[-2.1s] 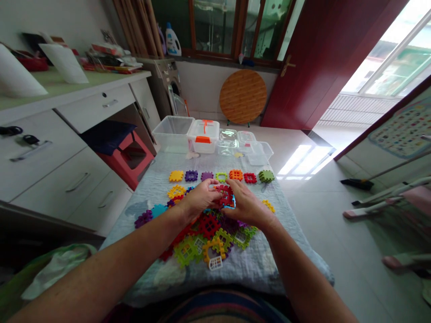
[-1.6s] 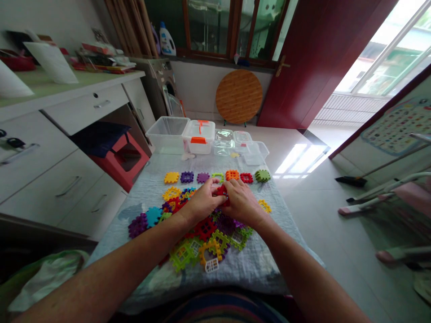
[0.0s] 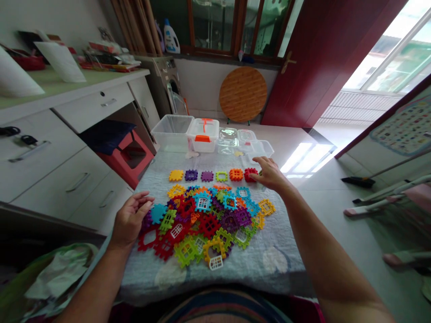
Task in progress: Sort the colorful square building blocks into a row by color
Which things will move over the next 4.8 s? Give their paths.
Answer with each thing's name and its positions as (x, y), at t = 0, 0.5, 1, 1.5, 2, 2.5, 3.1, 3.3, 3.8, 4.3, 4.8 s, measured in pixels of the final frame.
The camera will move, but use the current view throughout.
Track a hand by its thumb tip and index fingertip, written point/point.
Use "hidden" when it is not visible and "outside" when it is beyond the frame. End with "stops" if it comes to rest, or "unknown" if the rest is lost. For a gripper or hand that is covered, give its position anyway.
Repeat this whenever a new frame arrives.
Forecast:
solid light blue block: (159, 213) (159, 213) (159, 213) (157, 210) (166, 203) (161, 191) (161, 196) (161, 196) hidden hidden hidden
light blue block with white window: (203, 203) (203, 203) (203, 203) (203, 203) (203, 203) (203, 203) (203, 203) (204, 202) (164, 180) (161, 193) (154, 179)
dark purple block: (147, 221) (147, 221) (147, 221) (146, 217) (156, 213) (150, 217) (142, 222) stops
left hand: (152, 201)/(149, 193) (150, 202)/(150, 197) (145, 204)/(149, 201) (159, 221)/(156, 202) (165, 214)/(164, 191) (159, 201)/(164, 181) (195, 208)/(205, 192) (200, 212)/(210, 197) (170, 189)/(170, 173) (163, 202)/(167, 188) (154, 186)/(159, 172)
right hand: (250, 174)/(251, 161) (255, 193)/(253, 191) (258, 194)/(256, 193) stops

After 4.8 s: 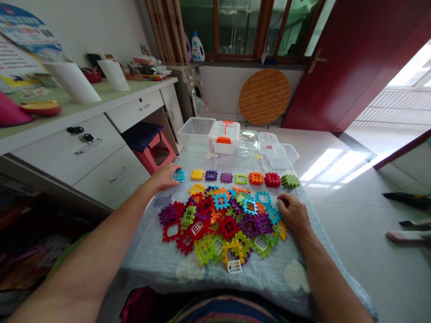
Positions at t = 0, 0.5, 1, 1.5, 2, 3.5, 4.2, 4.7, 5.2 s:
light blue open-frame block: (250, 206) (250, 206) (250, 206) (250, 206) (250, 206) (227, 202) stops
left hand: (178, 183)/(183, 171) (180, 180)/(185, 171) (178, 178)/(187, 171) (193, 180)/(197, 165) (221, 209)/(223, 194) (229, 216)/(228, 186) (225, 211)/(226, 197) stops
right hand: (280, 201)/(277, 201) (280, 201)/(277, 201) (280, 201)/(277, 201) (280, 201)/(277, 201) (281, 201)/(277, 201) (227, 211)/(226, 197) (286, 199)/(284, 196) (295, 201)/(291, 198) (293, 202)/(289, 201)

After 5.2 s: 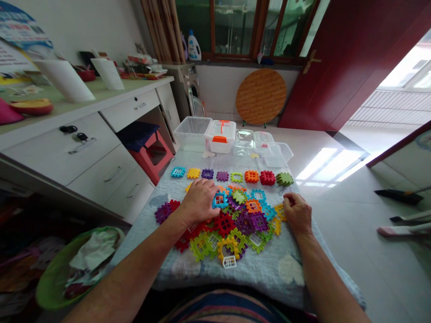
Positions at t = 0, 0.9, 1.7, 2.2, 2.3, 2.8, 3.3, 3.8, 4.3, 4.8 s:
light blue cross-grid block: (220, 201) (179, 171) hidden hidden hidden hidden hidden hidden hidden hidden
light blue open-frame block: (220, 199) (179, 169) stops
solid orange block: hidden (220, 192) (220, 192) (223, 193) (221, 195) (220, 194) (230, 198) (220, 192) (220, 195) (223, 198)
orange cross-grid block: (253, 206) (253, 206) (253, 206) (253, 206) (253, 206) (253, 206) (253, 206) (253, 206) (248, 202) (243, 198)
left hand: (218, 208)/(218, 196) (174, 177)/(181, 164) (190, 177)/(196, 172) (216, 204)/(227, 189) (217, 203)/(228, 189) (223, 207)/(228, 192) (234, 211)/(240, 194) (228, 201)/(229, 186) (215, 204)/(226, 190) (221, 207)/(229, 190)
right hand: (286, 198)/(282, 197) (284, 199)/(281, 198) (284, 199)/(281, 198) (284, 199)/(281, 199) (284, 199)/(281, 199) (284, 199)/(281, 199) (285, 200)/(281, 200) (267, 200)/(264, 198) (234, 206)/(229, 206) (244, 200)/(241, 193)

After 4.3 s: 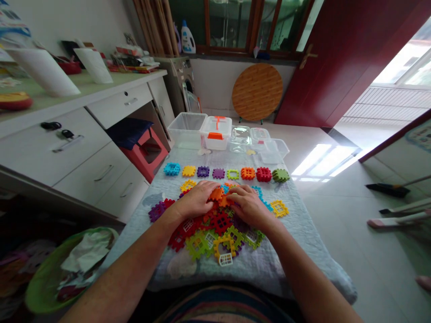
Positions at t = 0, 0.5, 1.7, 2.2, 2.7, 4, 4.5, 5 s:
solid orange block: (217, 193) (219, 195) (222, 195) (223, 195) (229, 186) (246, 172) (247, 170) (248, 169)
orange cross-grid block: (244, 199) (240, 195) (223, 197) (225, 197) (229, 188) (246, 173) hidden hidden
left hand: (211, 202)/(223, 188) (217, 205)/(225, 188) (174, 189)/(173, 185) stops
right hand: (231, 204)/(225, 204) (240, 198)/(237, 191) (218, 206)/(219, 193) (221, 205)/(220, 192) (228, 194)/(226, 183) (247, 178)/(246, 172) (251, 174)/(248, 168) (259, 195)/(254, 187)

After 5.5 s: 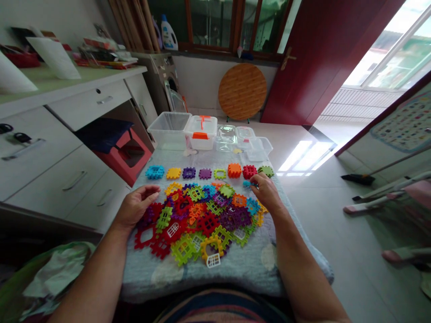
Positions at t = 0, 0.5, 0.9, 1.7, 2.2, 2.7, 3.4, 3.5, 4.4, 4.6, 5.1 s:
light blue block with white window: (250, 184) (248, 191) (247, 191) (246, 192) (248, 192) (248, 192) (217, 199) (218, 200) (154, 170) (155, 171) hidden
solid light blue block: (253, 206) (253, 206) (253, 205) (247, 190) (248, 191) (248, 190) (217, 197) (217, 199) (152, 167) stops
left hand: (160, 194)/(159, 189) (161, 195)/(160, 189) (161, 195)/(160, 189) (161, 195)/(160, 190) (162, 195)/(161, 190) (161, 193)/(160, 189) (215, 208)/(222, 188) (214, 207)/(221, 190) (150, 175)/(154, 165) (148, 175)/(155, 166) (149, 180)/(158, 165)
right hand: (252, 185)/(250, 185) (257, 205)/(253, 200) (255, 211)/(251, 199) (248, 198)/(247, 192) (251, 199)/(248, 187) (250, 198)/(248, 186) (225, 206)/(216, 183) (225, 207)/(215, 181) (266, 192)/(267, 183) stops

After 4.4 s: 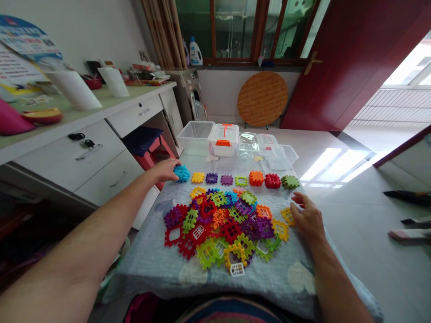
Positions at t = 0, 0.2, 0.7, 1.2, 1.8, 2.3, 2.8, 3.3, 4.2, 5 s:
lime green cross-grid block: (191, 220) (191, 220) (191, 220) (191, 220) (191, 220) (191, 220) (191, 220) (191, 220) hidden (207, 200)
left hand: (178, 178)/(182, 169) (177, 178)/(182, 170) (177, 182)/(184, 169) (178, 181)/(184, 171) (181, 183)/(189, 170) (181, 182)/(188, 174) (180, 181)/(187, 174) (182, 182)/(189, 161) (223, 214)/(222, 196) (204, 200)/(211, 199)
right hand: (292, 203)/(293, 193) (293, 203)/(293, 194) (291, 204)/(291, 194) (290, 204)/(290, 195) (290, 204)/(290, 196) (290, 204)/(290, 196) (291, 205)/(289, 197) stops

